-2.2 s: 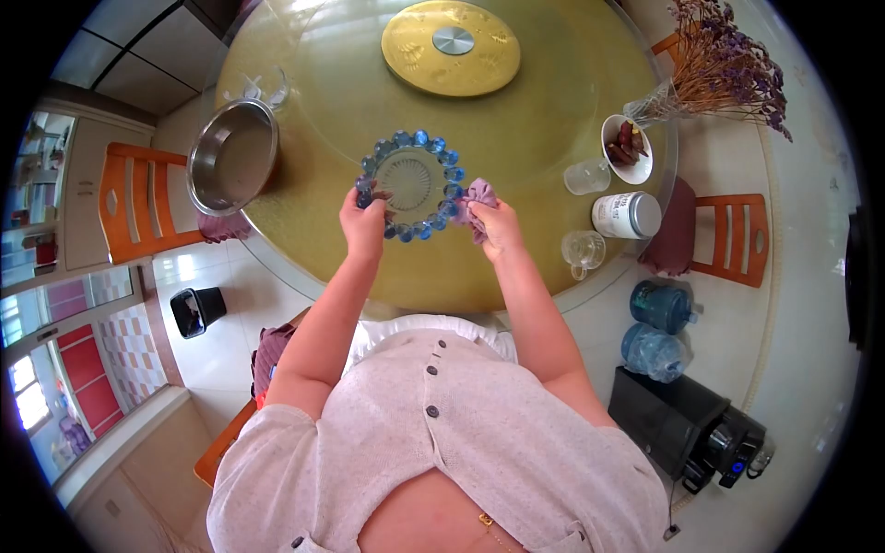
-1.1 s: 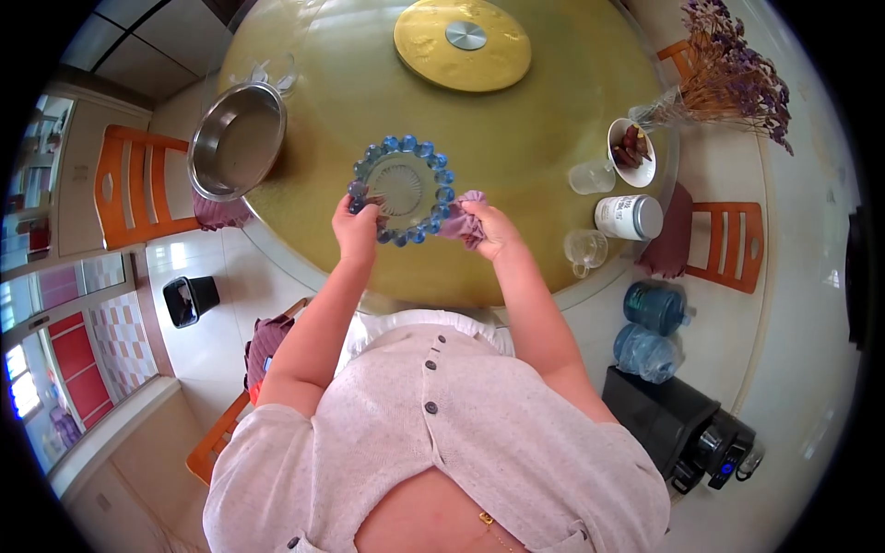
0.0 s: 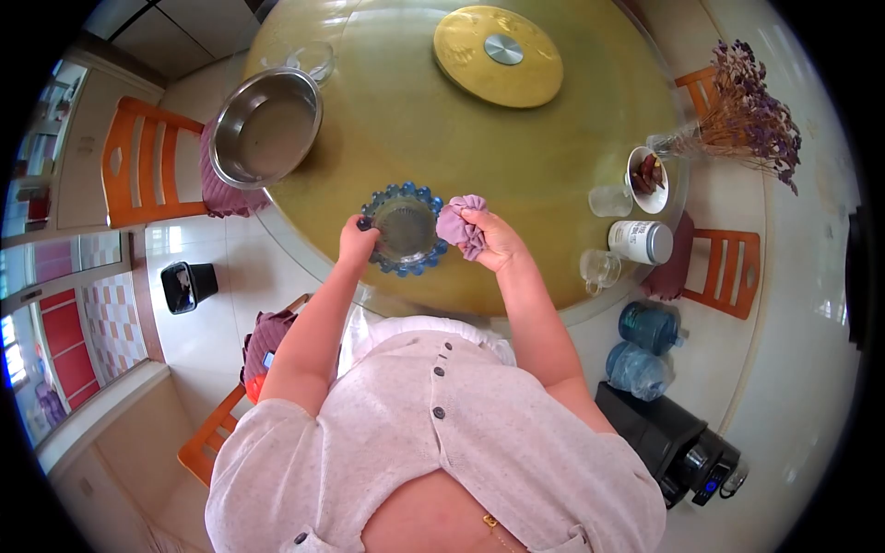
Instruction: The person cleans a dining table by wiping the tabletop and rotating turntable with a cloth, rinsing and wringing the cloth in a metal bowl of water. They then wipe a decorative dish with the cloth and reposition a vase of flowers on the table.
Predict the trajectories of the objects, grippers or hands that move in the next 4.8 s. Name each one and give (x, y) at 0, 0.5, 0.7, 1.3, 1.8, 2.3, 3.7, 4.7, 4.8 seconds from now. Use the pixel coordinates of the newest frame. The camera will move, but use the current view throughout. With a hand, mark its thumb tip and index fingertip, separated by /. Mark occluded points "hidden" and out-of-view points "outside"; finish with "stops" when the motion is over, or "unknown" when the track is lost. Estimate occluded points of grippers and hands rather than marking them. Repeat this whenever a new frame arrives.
pink cloth: (460, 225) (461, 224) (451, 229) (366, 199) (327, 166) (339, 172) (277, 168) (266, 127) (270, 123)
left hand: (374, 232)/(371, 218) (367, 227)/(358, 212) (366, 227)/(357, 213) (353, 191)/(357, 178) (265, 130)/(268, 127) (246, 126)/(249, 117) (270, 140)/(278, 149) (261, 135)/(263, 123) (268, 137)/(271, 125)
right hand: (464, 209)/(457, 205) (459, 210)/(452, 206) (449, 214)/(442, 212) (364, 178)/(358, 181) (333, 147)/(323, 152) (364, 152)/(336, 147) (278, 149)/(287, 148) (261, 114)/(260, 111) (264, 111)/(261, 111)

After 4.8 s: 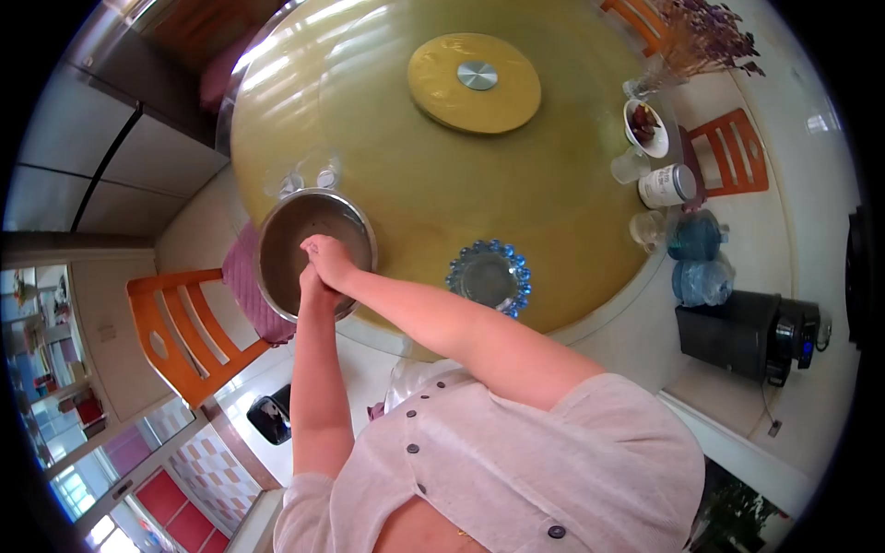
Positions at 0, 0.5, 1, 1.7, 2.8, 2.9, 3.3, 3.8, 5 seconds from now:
pink cloth: (312, 250) hidden hidden (536, 240) (585, 209) (584, 225) (594, 256) (559, 293) (475, 277)
left hand: (313, 262)/(309, 249) (306, 273)/(302, 266) (338, 251)/(352, 261) (535, 224)/(527, 234) (569, 282)/(568, 259) (568, 287)/(569, 263) (561, 307)/(564, 288) (542, 294)/(542, 276) (457, 291)/(445, 289)
right hand: (308, 245)/(304, 245) (309, 242)/(309, 254) (334, 232)/(333, 254) (549, 224)/(543, 222) (570, 219)/(580, 192) (569, 243)/(573, 216) (582, 284)/(583, 257) (557, 300)/(555, 286) (486, 311)/(470, 286)

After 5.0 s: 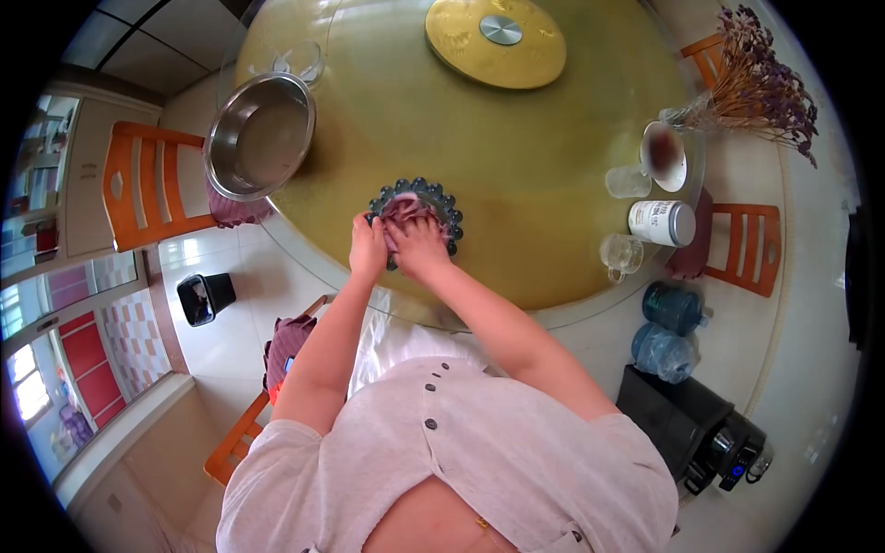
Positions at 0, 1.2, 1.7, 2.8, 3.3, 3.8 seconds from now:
pink cloth: (407, 216) (472, 239) (507, 250) (517, 242) stops
left hand: (377, 218)/(368, 214) (374, 217)/(360, 212) (469, 210)/(461, 178) (728, 198)/(730, 163) (719, 137)/(705, 95) (728, 133)/(719, 98)
right hand: (397, 251)/(391, 218) (487, 253)/(486, 248) (532, 249)/(543, 230) (744, 191)/(739, 174) (723, 135)/(734, 117) (723, 130)/(731, 105)

